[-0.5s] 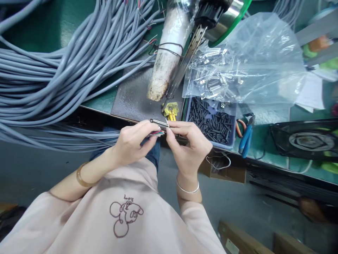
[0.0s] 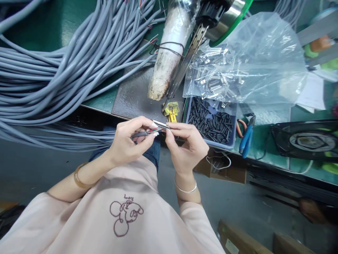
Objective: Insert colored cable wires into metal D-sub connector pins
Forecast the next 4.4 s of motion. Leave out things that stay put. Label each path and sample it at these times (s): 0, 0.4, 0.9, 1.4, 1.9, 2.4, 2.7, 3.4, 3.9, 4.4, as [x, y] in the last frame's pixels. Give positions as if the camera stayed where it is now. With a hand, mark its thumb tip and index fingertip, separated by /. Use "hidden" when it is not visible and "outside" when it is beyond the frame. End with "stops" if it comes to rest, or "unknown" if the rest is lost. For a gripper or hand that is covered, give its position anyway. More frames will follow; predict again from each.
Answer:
gray cable with colored wire ends: [140, 134] [140, 128] [142, 125] [143, 121] [144, 120] [144, 120] [144, 121] [144, 121] [140, 128] [138, 136]
metal D-sub connector: [161, 126] [159, 120] [161, 115] [163, 113] [164, 112] [164, 111] [163, 113] [163, 112] [160, 121] [158, 131]
left hand: [154, 133]/[155, 133] [152, 125]/[150, 126] [153, 123]/[152, 124] [155, 117]/[153, 121] [156, 117]/[154, 120] [156, 116]/[154, 119] [156, 118]/[152, 120] [156, 118]/[153, 120] [156, 126]/[153, 124] [159, 136]/[149, 133]
right hand: [166, 130]/[166, 135] [165, 127]/[165, 131] [164, 126]/[164, 128] [165, 123]/[164, 124] [166, 121]/[166, 123] [167, 120]/[167, 124] [165, 121]/[167, 127] [165, 121]/[167, 127] [168, 127]/[168, 131] [169, 131]/[168, 134]

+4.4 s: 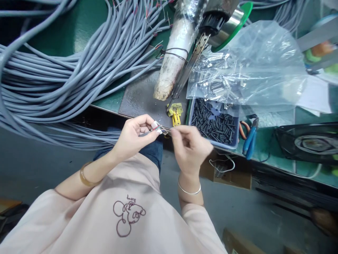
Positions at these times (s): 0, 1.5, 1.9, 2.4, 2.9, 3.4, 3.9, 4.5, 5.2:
gray cable with colored wire ends: [144, 133] [148, 120] [148, 119] [147, 120] [147, 124] [147, 123] [147, 120] [147, 118] [145, 125]
metal D-sub connector: [163, 129] [168, 111] [167, 110] [167, 112] [167, 114] [165, 111] [165, 109] [166, 108] [165, 118]
left hand: [164, 134]/[154, 131] [163, 118]/[157, 117] [162, 117]/[158, 116] [162, 117]/[157, 117] [169, 120]/[161, 121] [162, 119]/[159, 121] [161, 117]/[158, 119] [163, 114]/[160, 116] [161, 124]/[153, 123]
right hand: [174, 129]/[172, 132] [171, 120]/[171, 124] [170, 119]/[171, 123] [169, 120]/[171, 126] [172, 120]/[173, 126] [168, 120]/[170, 128] [169, 118]/[169, 126] [168, 115]/[169, 122] [183, 128]/[182, 127]

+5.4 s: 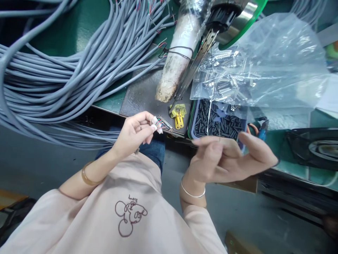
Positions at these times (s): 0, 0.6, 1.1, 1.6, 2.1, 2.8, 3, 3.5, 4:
gray cable with colored wire ends: [146, 131] [145, 134] [146, 131] [149, 130] [149, 123] [149, 120] [149, 119] [147, 124] [149, 119]
metal D-sub connector: [165, 123] [164, 128] [162, 123] [166, 120] [168, 113] [170, 111] [170, 111] [169, 115] [170, 111]
thin silvery-white wire: [210, 113] [169, 135] [162, 134] hidden hidden hidden hidden hidden hidden
left hand: [160, 129]/[156, 128] [158, 133]/[158, 132] [160, 130]/[154, 128] [163, 128]/[154, 129] [167, 118]/[158, 119] [166, 115]/[159, 116] [166, 115]/[158, 116] [165, 122]/[156, 122] [165, 116]/[157, 117]
right hand: [212, 142]/[233, 133] [165, 135]/[166, 143] [166, 137]/[164, 142] [170, 130]/[169, 134] [172, 124]/[173, 130] [173, 120]/[174, 127] [173, 122]/[173, 128] [186, 128]/[190, 125] [174, 123]/[175, 129]

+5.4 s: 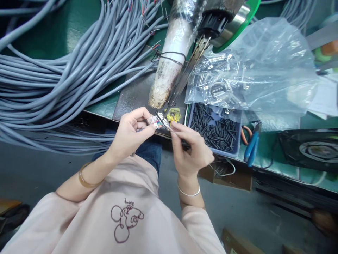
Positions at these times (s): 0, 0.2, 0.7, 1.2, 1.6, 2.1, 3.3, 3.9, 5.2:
thin silvery-white wire: hidden hidden hidden [176, 138] [207, 125] [206, 126] [206, 121] stops
right hand: [173, 133]/[173, 132] [169, 132]/[170, 131] [170, 143]/[168, 141] [178, 143]/[177, 144] [169, 129]/[169, 135] [167, 132]/[167, 140] [167, 128]/[168, 133] [166, 129]/[167, 136] [166, 129]/[167, 139]

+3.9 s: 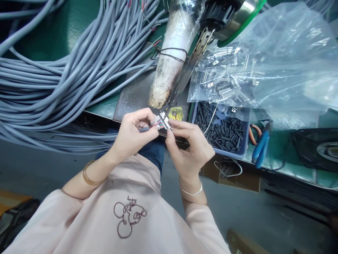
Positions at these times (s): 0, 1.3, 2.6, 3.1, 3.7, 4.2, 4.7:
gray cable with colored wire ends: [145, 131] [145, 127] [141, 145] [142, 136] [143, 128] stops
metal D-sub connector: [164, 121] [165, 120] [163, 137] [163, 126] [164, 117] [163, 118] [165, 116]
thin silvery-white wire: [210, 123] [210, 122] hidden [201, 129] [204, 123] [203, 122] [204, 117]
left hand: [159, 129]/[153, 130] [160, 127]/[152, 127] [162, 149]/[150, 146] [161, 135]/[151, 133] [160, 124]/[154, 125] stops
right hand: [168, 130]/[168, 137] [167, 130]/[168, 140] [202, 155]/[209, 150] [168, 138]/[168, 145] [168, 131]/[169, 138] [166, 130]/[167, 138] [166, 128]/[164, 131]

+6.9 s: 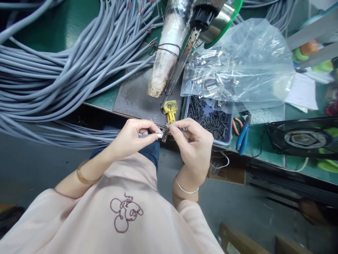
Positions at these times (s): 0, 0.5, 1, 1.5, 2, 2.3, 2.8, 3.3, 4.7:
gray cable with colored wire ends: [145, 135] [143, 135] [142, 131] [141, 129] [141, 118] [143, 115] [144, 113] stops
metal D-sub connector: [166, 133] [164, 132] [166, 126] [160, 119] [158, 108] [161, 108] [161, 106] stops
thin silvery-white wire: hidden hidden hidden hidden [189, 108] [190, 106] [191, 102] [191, 103] [188, 94]
left hand: [162, 137]/[160, 139] [160, 135]/[158, 138] [157, 133]/[152, 131] [156, 132]/[149, 130] [155, 119]/[147, 116] [158, 117]/[147, 114] [158, 114]/[149, 112] [158, 115]/[149, 113] [155, 113]/[148, 112]
right hand: [171, 126]/[170, 132] [168, 125]/[168, 133] [169, 129]/[172, 116] [193, 134]/[190, 123] [165, 123]/[165, 127] [167, 121]/[169, 125] [167, 119]/[169, 123] [168, 119]/[169, 123] [164, 111]/[162, 115]

